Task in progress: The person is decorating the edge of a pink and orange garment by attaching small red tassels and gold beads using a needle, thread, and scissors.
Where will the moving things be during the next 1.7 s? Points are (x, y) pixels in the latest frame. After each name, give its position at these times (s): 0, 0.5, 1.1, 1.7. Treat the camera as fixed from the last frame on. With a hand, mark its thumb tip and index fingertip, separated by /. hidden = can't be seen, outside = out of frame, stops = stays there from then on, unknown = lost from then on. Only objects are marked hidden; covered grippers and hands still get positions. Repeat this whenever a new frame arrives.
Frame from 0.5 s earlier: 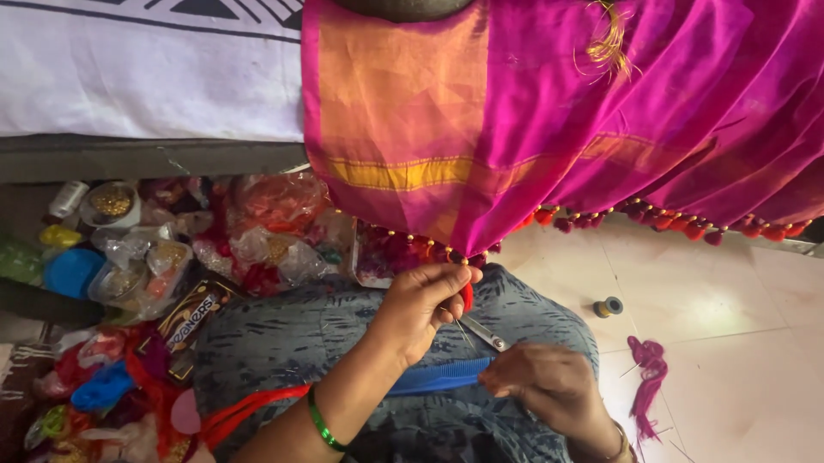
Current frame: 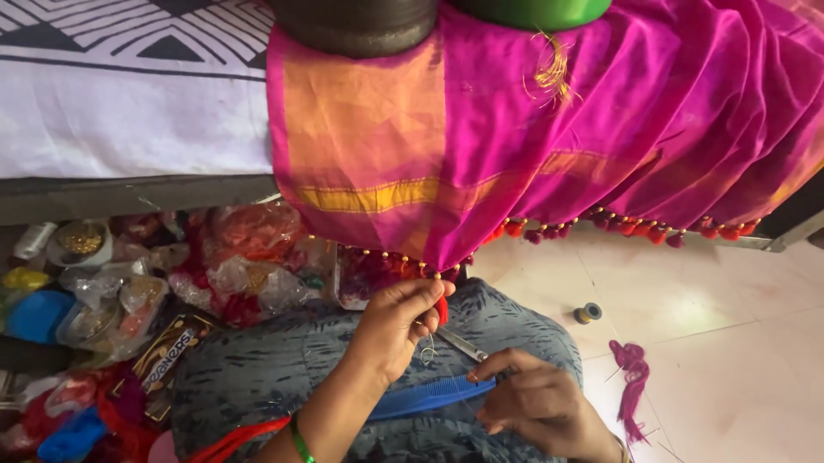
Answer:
left hand: (435, 285)/(449, 290) (438, 288)/(450, 293) (451, 305)/(460, 311) (451, 299)/(464, 307)
right hand: (490, 428)/(488, 415) (569, 388)/(552, 351) (472, 289)/(472, 237) (474, 282)/(486, 241)

